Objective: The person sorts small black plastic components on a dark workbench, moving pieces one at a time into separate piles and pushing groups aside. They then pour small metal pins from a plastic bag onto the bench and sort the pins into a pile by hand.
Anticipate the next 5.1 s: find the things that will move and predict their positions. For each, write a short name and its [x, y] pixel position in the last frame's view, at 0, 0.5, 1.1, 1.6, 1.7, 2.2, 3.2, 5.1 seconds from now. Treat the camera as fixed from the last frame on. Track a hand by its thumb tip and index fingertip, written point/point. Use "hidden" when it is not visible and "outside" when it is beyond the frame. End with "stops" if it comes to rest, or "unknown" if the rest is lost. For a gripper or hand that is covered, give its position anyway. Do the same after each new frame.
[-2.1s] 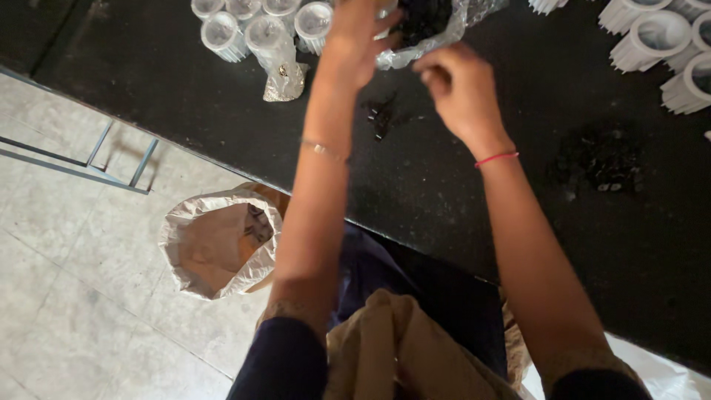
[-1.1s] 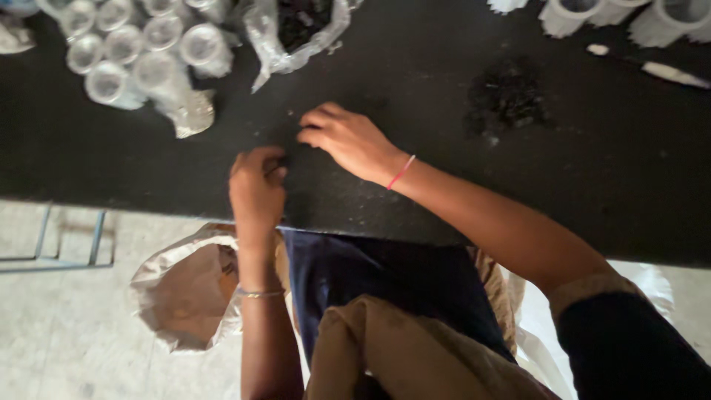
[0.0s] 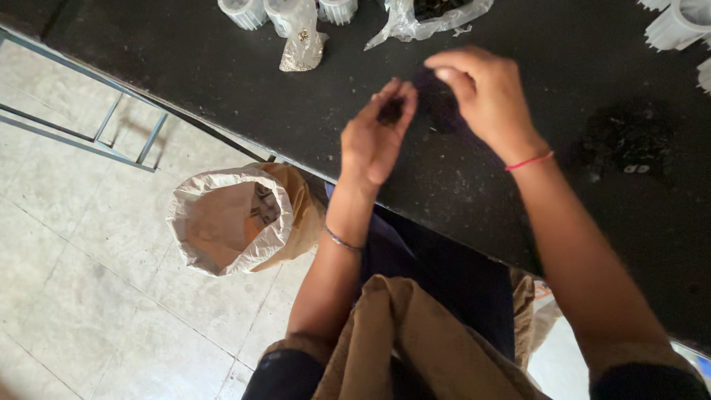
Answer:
handful of black plastic clips: [390, 111] [367, 118] [395, 125] [378, 121] [376, 120] [365, 112] [345, 97] hidden
few black plastic clips: hidden [435, 120] [423, 113] [480, 97] [485, 103] hidden hidden hidden
left hand: [372, 95]/[395, 87] [348, 102]/[372, 94] [370, 107]/[399, 101] [361, 107]/[382, 99] [364, 97]/[380, 98] [425, 113]/[429, 99] [344, 77]/[348, 87] outside
right hand: [434, 82]/[424, 69] [436, 130]/[425, 117] [428, 112]/[426, 100] [469, 105]/[467, 80] [473, 119]/[472, 91] [461, 131]/[455, 118] [438, 55]/[436, 53] [634, 125]/[661, 102]

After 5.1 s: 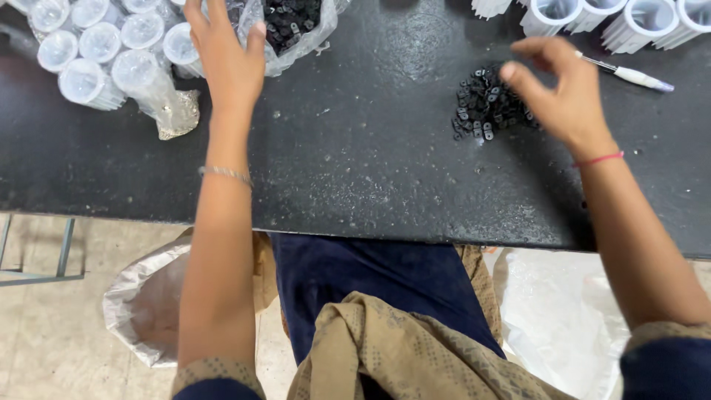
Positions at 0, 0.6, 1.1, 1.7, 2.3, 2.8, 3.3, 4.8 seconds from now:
small clear bag of metal pins: [176, 112] [176, 112] [176, 112] [176, 112] [176, 112] [215, 108] [238, 121] [243, 125]
left hand: [259, 24]/outside [500, 139]/[478, 58] [528, 129]/[499, 80] [447, 113]/[418, 38] [193, 125]/[135, 102] [222, 128]/[185, 101] [247, 143]/[210, 113] [209, 99]/[205, 109]
right hand: [508, 76]/[520, 51] [478, 109]/[479, 76] unknown

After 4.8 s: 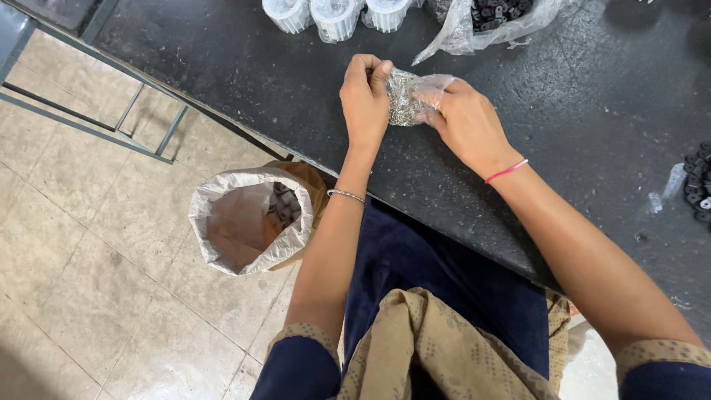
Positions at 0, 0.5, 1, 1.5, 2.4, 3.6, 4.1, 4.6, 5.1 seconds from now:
small clear bag of metal pins: [409, 98] [404, 96] [407, 96] [419, 96] [390, 95] stops
bunch of small metal pins: hidden hidden hidden [472, 122] [491, 125] stops
small cluster of metal pins: hidden hidden hidden hidden hidden [539, 109] [552, 107] [560, 106] [560, 106]
left hand: [388, 60]/[378, 68] [374, 62]/[365, 66] [399, 65]/[389, 56] [421, 85]/[418, 78] [516, 148]/[484, 81] [519, 147]/[491, 84] [518, 151]/[492, 92] stops
right hand: [419, 118]/[412, 91] [421, 108]/[410, 93] [441, 100]/[435, 87] [483, 124]/[469, 113] [522, 103]/[511, 93] [569, 97]/[556, 88] [566, 105]/[557, 101] [576, 99]/[574, 89] [579, 97]/[587, 91]

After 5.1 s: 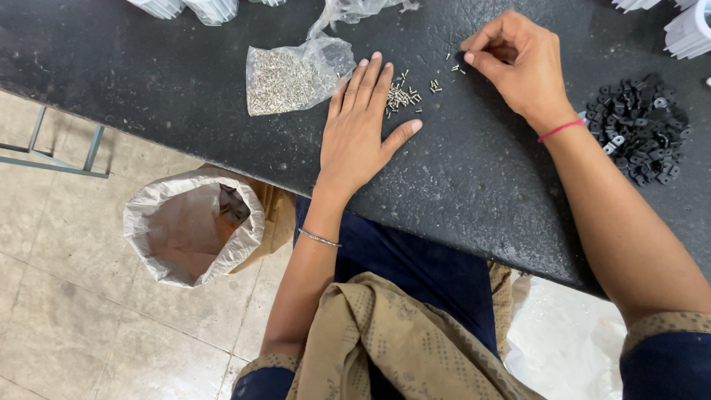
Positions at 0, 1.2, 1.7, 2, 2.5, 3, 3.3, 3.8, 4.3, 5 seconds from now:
small cluster of metal pins: [458, 68] [455, 73] [454, 76] [455, 72] [436, 86] [433, 86] [444, 77] [457, 79] [477, 63] [510, 37]
right hand: [474, 56]/[479, 49] [467, 70]/[456, 67] [469, 69]/[457, 66] [463, 74]/[452, 66] [441, 90]/[438, 80] [443, 87]/[444, 79] [452, 88]/[442, 76] [476, 77]/[464, 77] [497, 62]/[483, 65] [460, 75]/[451, 71]

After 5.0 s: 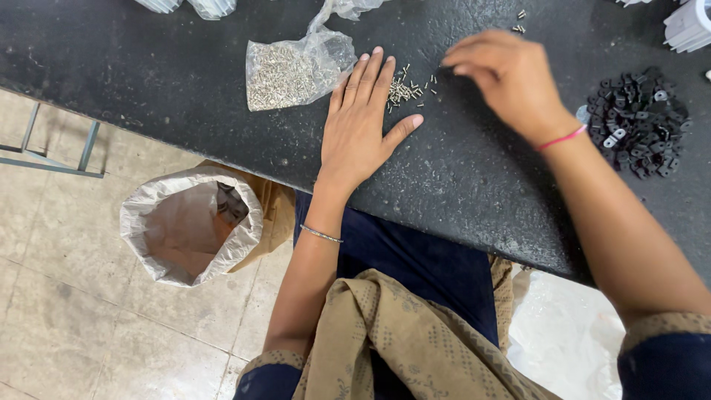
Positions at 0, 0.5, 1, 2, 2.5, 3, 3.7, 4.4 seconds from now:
right hand: [466, 64]/[457, 60] [431, 83]/[424, 72] [428, 98]/[421, 78] [426, 111]/[422, 100] [445, 83]/[438, 74] [438, 99]/[424, 88] [510, 32]/[500, 30] [505, 41]/[498, 32]

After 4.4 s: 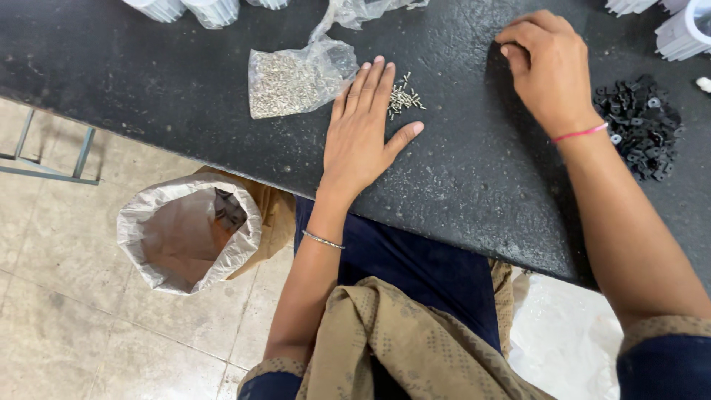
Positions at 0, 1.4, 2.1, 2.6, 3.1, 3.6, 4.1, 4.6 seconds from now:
right hand: [508, 50]/[502, 41] [458, 88]/[448, 80] [445, 109]/[445, 86] [444, 105]/[441, 95] [489, 73]/[485, 76] [511, 53]/[506, 52] [484, 66]/[479, 57] [435, 102]/[421, 89]

